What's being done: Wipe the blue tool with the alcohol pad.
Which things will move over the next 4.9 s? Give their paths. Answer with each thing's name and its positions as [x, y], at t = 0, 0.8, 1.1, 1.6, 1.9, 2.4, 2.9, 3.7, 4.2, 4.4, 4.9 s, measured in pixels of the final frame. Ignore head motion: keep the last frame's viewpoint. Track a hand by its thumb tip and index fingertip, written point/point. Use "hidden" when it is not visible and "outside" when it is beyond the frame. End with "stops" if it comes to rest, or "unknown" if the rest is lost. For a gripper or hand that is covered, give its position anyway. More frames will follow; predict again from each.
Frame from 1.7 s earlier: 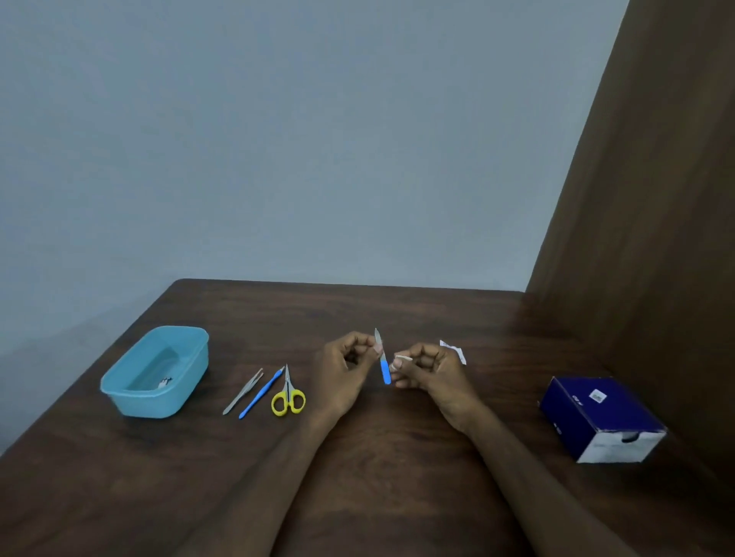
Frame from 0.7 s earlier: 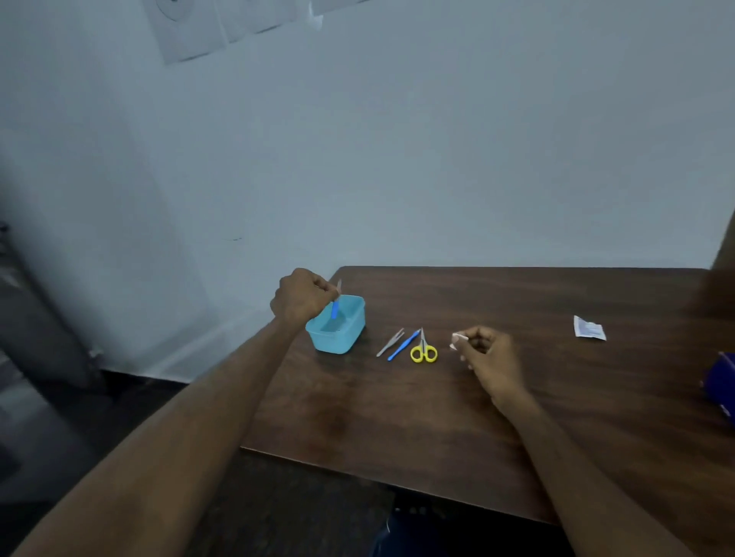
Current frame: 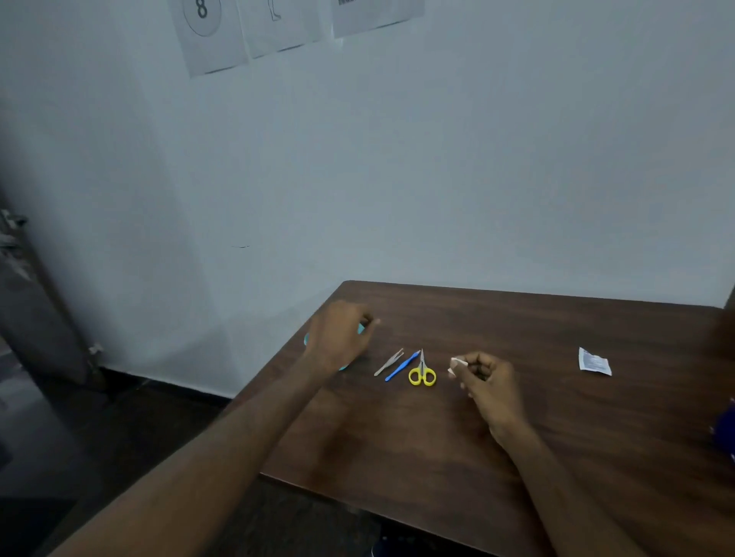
slim blue tool with metal tip: [402, 366] [402, 366] [403, 369] [474, 340] [530, 328] [528, 328] [536, 343] stops
white alcohol pad: [456, 365] [460, 375] [464, 373] [488, 359] [526, 343] [537, 329] [552, 330] [576, 326] [551, 329] [563, 328] [550, 331]
left hand: [375, 318]/[369, 323] [394, 371]/[389, 369] [389, 373]/[386, 371] [454, 358]/[456, 361] [509, 345]/[513, 349] [509, 340]/[513, 350] [516, 348]/[518, 359] stops
right hand: [452, 362]/[452, 365] [459, 368]/[458, 373] [463, 371]/[462, 373] [484, 360]/[487, 353] [519, 343]/[518, 343] [536, 330]/[540, 327] [547, 329]/[546, 330] [577, 323]/[573, 329] [548, 329]/[545, 328] [553, 330]/[556, 329] [546, 329]/[547, 330]

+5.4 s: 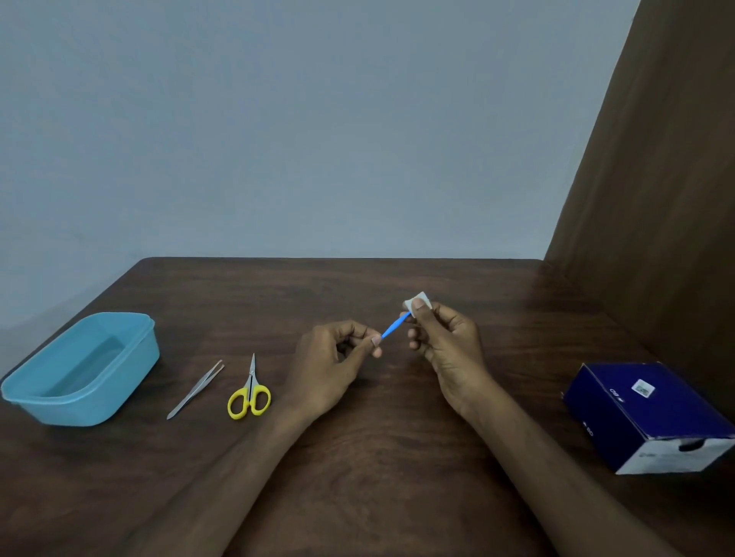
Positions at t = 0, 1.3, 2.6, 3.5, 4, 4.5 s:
slim blue tool with metal tip: [399, 323] [406, 311] [413, 305] [409, 312] stops
white alcohol pad: [417, 303] [411, 305] [402, 313] [425, 297] [433, 293] [419, 299]
left hand: [374, 336]/[379, 346] [375, 333]/[380, 338] [344, 311]/[364, 319] [376, 335]/[379, 344] [372, 330]/[378, 346] [371, 330]/[378, 348]
right hand: [410, 305]/[404, 307] [407, 303]/[392, 310] [395, 316]/[390, 317] [421, 295]/[406, 300] [426, 292]/[409, 301] [414, 298]/[404, 305]

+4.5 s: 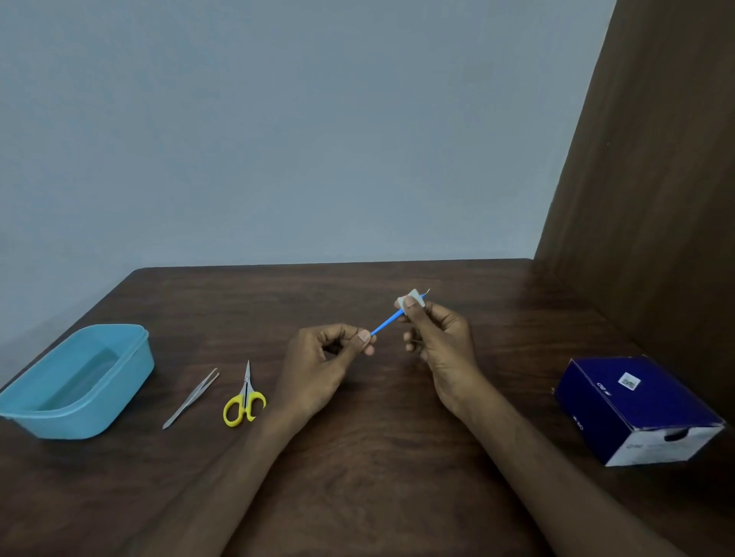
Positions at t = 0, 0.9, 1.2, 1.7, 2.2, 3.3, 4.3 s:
white alcohol pad: [410, 301] [377, 327] [402, 305] [418, 300] [406, 302] [390, 320] [441, 298]
left hand: [364, 333]/[371, 350] [368, 336]/[378, 352] [370, 336]/[375, 353] [368, 338]/[373, 354] [367, 335]/[375, 349] [375, 338]/[380, 362] [378, 342]/[384, 359]
right hand: [406, 301]/[396, 307] [372, 331]/[372, 323] [398, 303]/[380, 316] [410, 299]/[397, 306] [402, 304]/[396, 301] [385, 318]/[376, 328] [428, 300]/[425, 295]

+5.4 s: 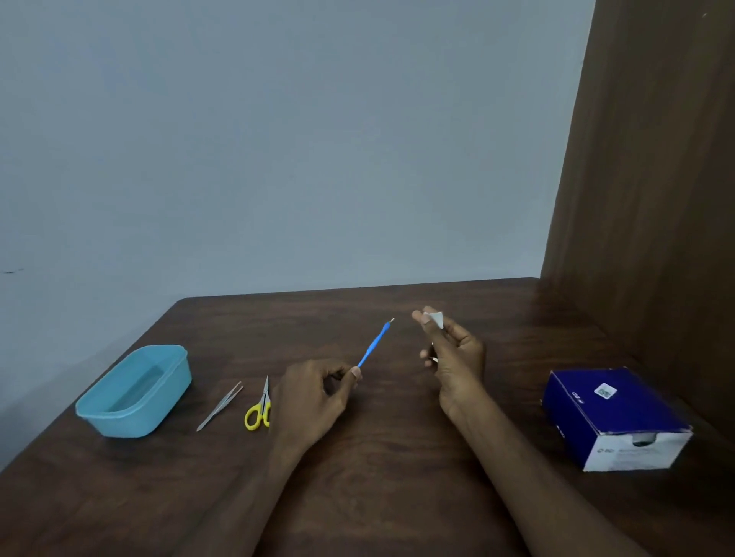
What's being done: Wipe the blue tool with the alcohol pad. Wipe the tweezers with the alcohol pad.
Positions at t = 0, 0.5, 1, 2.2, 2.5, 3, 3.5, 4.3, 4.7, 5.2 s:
slim blue tool with metal tip: [374, 343] [324, 344] [136, 358] hidden hidden hidden hidden [138, 400] stops
metal tweezers: [220, 405] [220, 405] [220, 405] [220, 405] [227, 404] [268, 378] [357, 353] [371, 353] [369, 360] [383, 345]
white alcohol pad: [434, 318] [368, 370] [353, 388] [369, 382] [368, 380] [362, 377] [387, 353] [381, 339] [378, 338] [398, 329]
left hand: [356, 366]/[353, 377] [312, 380]/[304, 405] [106, 381]/[106, 394] [222, 404]/[209, 404] [216, 402]/[208, 408] [264, 384]/[259, 390] [354, 360]/[353, 361] [363, 352]/[367, 368] [364, 351]/[367, 370] [372, 359]/[377, 359]
right hand: [419, 320]/[421, 316] [359, 374]/[359, 373] [347, 394]/[344, 390] [360, 392]/[361, 390] [360, 386]/[361, 383] [363, 383]/[360, 371] [383, 349]/[388, 346] [380, 339]/[382, 335] [376, 341]/[383, 334] [393, 330]/[398, 322]

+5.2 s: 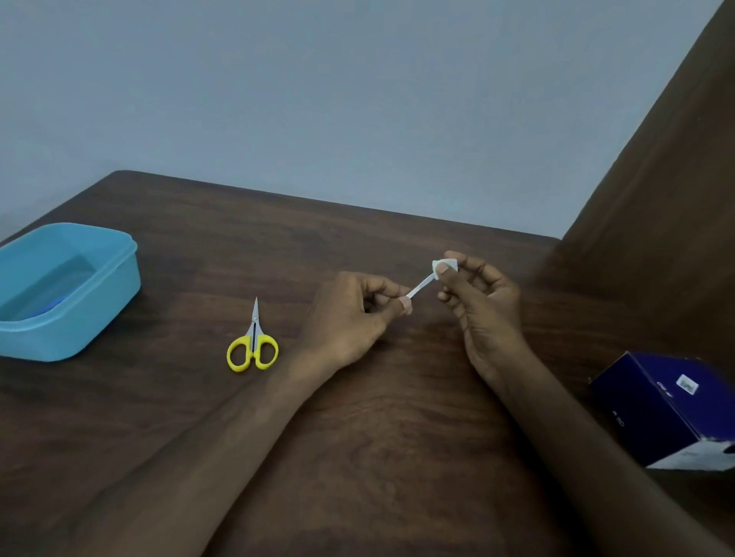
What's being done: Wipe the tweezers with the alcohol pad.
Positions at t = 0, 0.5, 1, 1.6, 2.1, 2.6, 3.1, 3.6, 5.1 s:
metal tweezers: [423, 285] [423, 269] [428, 267] [435, 274] [435, 273] [430, 276] [430, 273] [427, 268] [421, 272]
white alcohol pad: [444, 268] [420, 275] [421, 276] [426, 274] [413, 283] [467, 254] [463, 256] [450, 261] [422, 274]
left hand: [407, 299]/[413, 301] [404, 291]/[412, 280] [399, 290]/[415, 283] [387, 277]/[416, 292] [394, 272]/[417, 289] [400, 285]/[408, 290] [402, 283]/[404, 299] [399, 280]/[399, 298] [396, 286]/[398, 301]
right hand: [437, 268]/[445, 258] [418, 278]/[420, 261] [416, 279]/[419, 259] [420, 275]/[420, 258] [410, 284]/[417, 264] [458, 249]/[419, 266] [456, 254]/[456, 252] [452, 264]/[459, 254] [421, 283]/[433, 273]

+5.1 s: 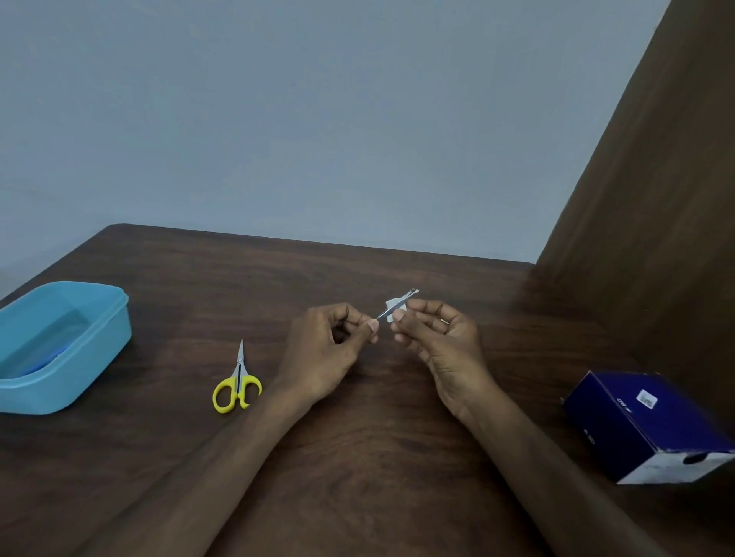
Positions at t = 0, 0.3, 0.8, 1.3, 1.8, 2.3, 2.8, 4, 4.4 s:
metal tweezers: [395, 307] [396, 310] [400, 305] [411, 314] [408, 308] [403, 307] stops
white alcohol pad: [396, 309] [401, 307] [391, 315] [395, 325] [402, 322] [426, 294] [417, 302] [426, 297] [408, 293]
left hand: [373, 321]/[374, 335] [376, 324]/[377, 339] [383, 325]/[383, 341] [389, 332]/[389, 348] [383, 329]/[384, 348] [384, 321]/[387, 337] [380, 321]/[385, 338] [379, 310]/[382, 332] [379, 311]/[378, 336]
right hand: [395, 317]/[407, 307] [400, 315]/[409, 306] [389, 321]/[390, 303] [394, 331]/[393, 319] [397, 324]/[393, 325] [420, 305]/[418, 307] [412, 310]/[412, 312] [425, 300]/[426, 302] [409, 300]/[405, 301]

